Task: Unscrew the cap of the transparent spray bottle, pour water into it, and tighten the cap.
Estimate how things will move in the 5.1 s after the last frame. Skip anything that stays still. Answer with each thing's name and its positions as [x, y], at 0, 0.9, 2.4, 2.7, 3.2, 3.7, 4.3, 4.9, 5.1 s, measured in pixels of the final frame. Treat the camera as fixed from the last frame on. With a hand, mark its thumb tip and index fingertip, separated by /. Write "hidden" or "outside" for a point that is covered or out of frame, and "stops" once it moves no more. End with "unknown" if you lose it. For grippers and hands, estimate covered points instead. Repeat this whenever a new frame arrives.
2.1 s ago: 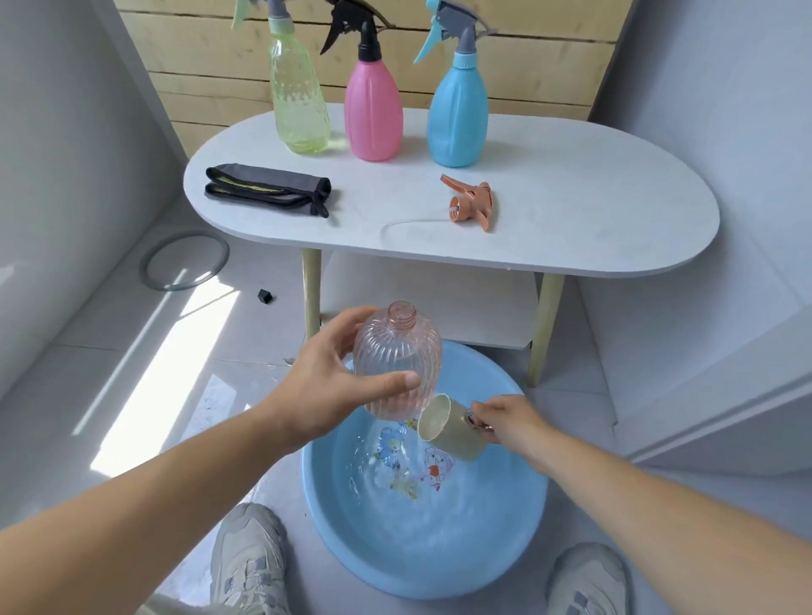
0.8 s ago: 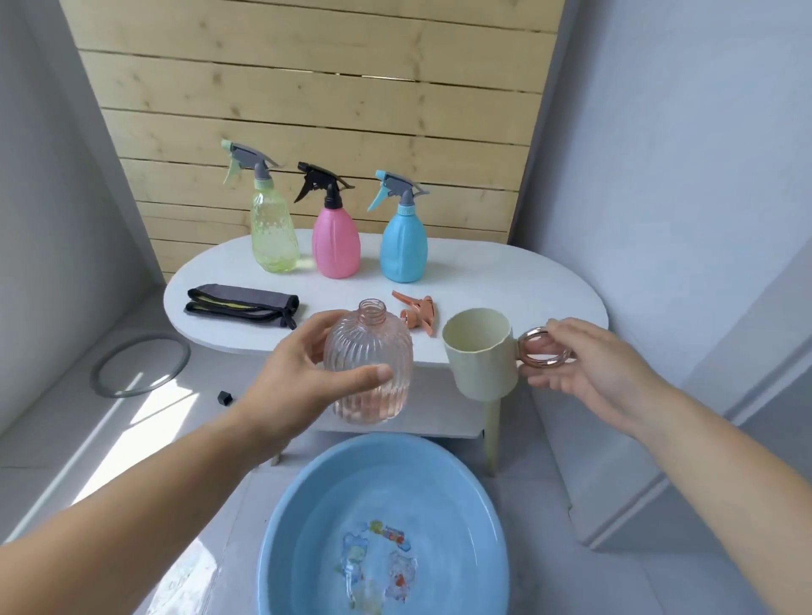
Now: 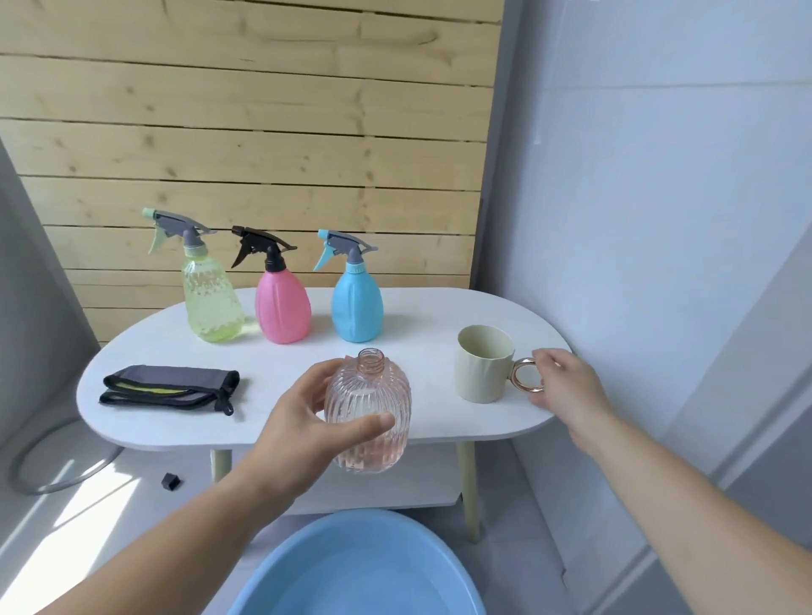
transparent ribbed pink bottle: [368, 412] [316, 400] [331, 377] [334, 379] [338, 379] [339, 379] [339, 380] [347, 377] [347, 374]
salmon spray head with tube: hidden [368, 365] [429, 184] [386, 212] [328, 278] [322, 305] [322, 312] [328, 306] [328, 306]
pale green mug with metal ring handle: [483, 364] [468, 350] stops
left hand: [391, 427]/[365, 369] [335, 411]/[313, 361] [353, 386]/[325, 349] [355, 388]/[328, 352] [362, 387]/[334, 349] [361, 386]/[334, 346] [357, 396]/[334, 348] [358, 403]/[339, 347] [373, 395]/[325, 340]
right hand: [539, 353]/[526, 357] [359, 378]/[376, 385] [444, 178]/[441, 163] [404, 210]/[390, 193] [339, 297]/[340, 280] [331, 323]/[326, 307] [328, 342]/[333, 337] [330, 337]/[338, 332] [330, 335]/[340, 329]

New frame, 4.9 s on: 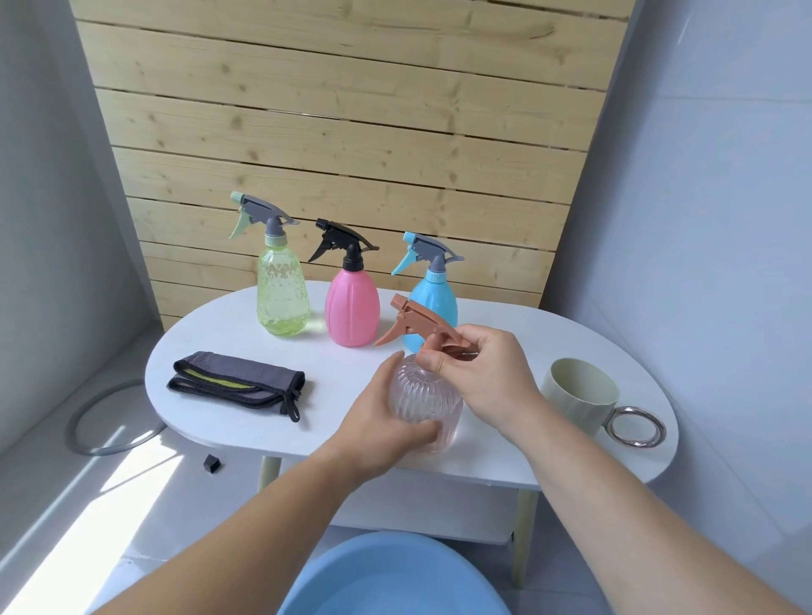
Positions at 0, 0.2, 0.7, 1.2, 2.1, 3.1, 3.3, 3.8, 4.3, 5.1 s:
transparent ribbed pink bottle: [426, 401] [427, 398] [429, 397] [432, 394] [432, 395] [432, 393] [434, 397] [517, 304] [517, 327] [514, 326]
salmon spray head with tube: [426, 323] [426, 323] [430, 321] [433, 320] [433, 320] [434, 320] [436, 321] [519, 223] [521, 266] [517, 269]
left hand: [439, 433]/[417, 364] [456, 427]/[404, 355] [442, 422]/[410, 339] [458, 423]/[416, 368] [456, 424]/[424, 365] [456, 426]/[423, 362] [451, 427]/[432, 363] [533, 317]/[507, 276] [533, 338]/[504, 304] [534, 335]/[499, 311]
right hand: [418, 356]/[428, 351] [419, 354]/[430, 349] [421, 351]/[432, 347] [427, 349]/[436, 346] [435, 336]/[436, 344] [430, 350]/[436, 345] [433, 356]/[439, 344] [518, 249]/[521, 242] [529, 294]/[516, 294] [526, 293]/[516, 297]

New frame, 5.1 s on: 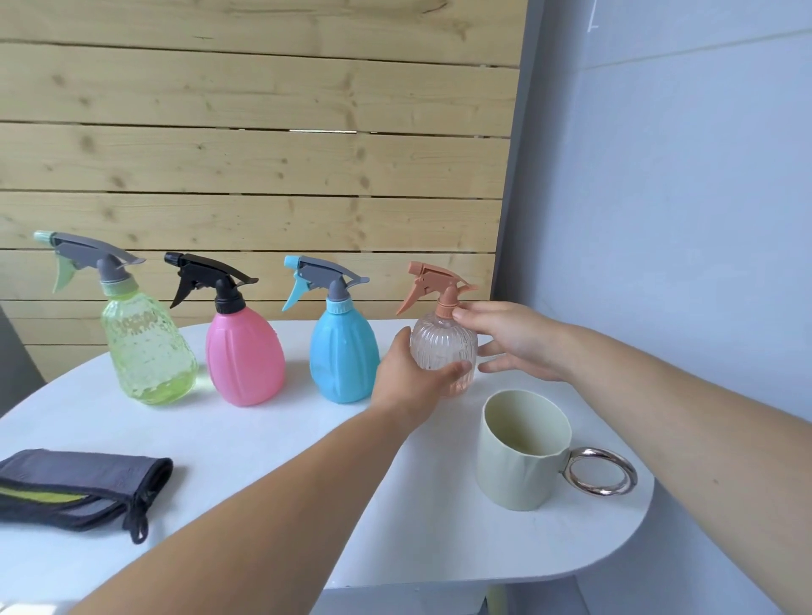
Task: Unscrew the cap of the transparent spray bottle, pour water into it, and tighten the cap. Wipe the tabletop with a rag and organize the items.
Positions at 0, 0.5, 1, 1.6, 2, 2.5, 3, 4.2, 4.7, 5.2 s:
folded gray and yellow rag: [80, 491] [80, 491] [95, 482] [255, 444] [294, 431] [259, 459] [439, 431] [402, 448] [227, 440] [163, 464]
left hand: [469, 361]/[428, 335] [321, 405]/[317, 399] outside/[31, 469] [48, 494]/[85, 476] [38, 487]/[77, 455] [113, 472]/[155, 453] [206, 480]/[230, 490] [229, 493]/[246, 484] [56, 475]/[70, 447] [32, 491]/[53, 446]
right hand: [449, 312]/[439, 318] [410, 315]/[408, 326] [62, 514]/[74, 465] [199, 503]/[234, 450] [210, 503]/[242, 442] [228, 544]/[224, 476] [404, 510]/[426, 448] [397, 517]/[379, 466] [201, 488]/[182, 461] [156, 497]/[131, 472]

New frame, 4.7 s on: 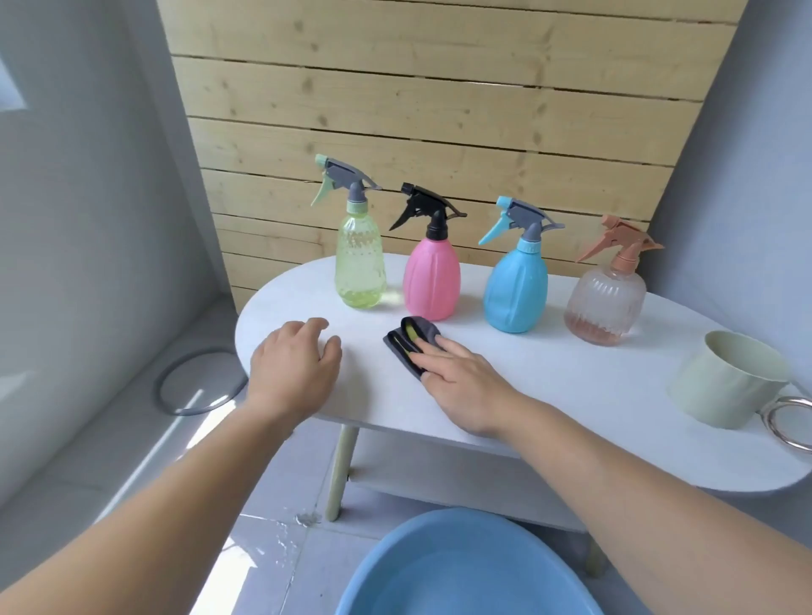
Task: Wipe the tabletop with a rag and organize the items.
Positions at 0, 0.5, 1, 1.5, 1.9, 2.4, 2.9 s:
pale green mug with metal ring handle: [728, 379] [728, 379] [728, 379] [728, 379] [723, 378] [688, 404] [671, 394]
folded gray and yellow rag: [416, 344] [366, 353] [355, 370] [316, 360] stops
left hand: [329, 338]/[324, 323] [315, 346]/[315, 320] [320, 335]/[319, 327] [647, 376]/[623, 337] [767, 402]/[737, 370] [709, 409]/[675, 382] [688, 401]/[654, 375]
right hand: [428, 368]/[403, 348] [391, 369]/[367, 349] [368, 360]/[362, 337] [810, 356]/[780, 339] outside/[786, 393] [809, 401]/[755, 389] [790, 398]/[762, 404]

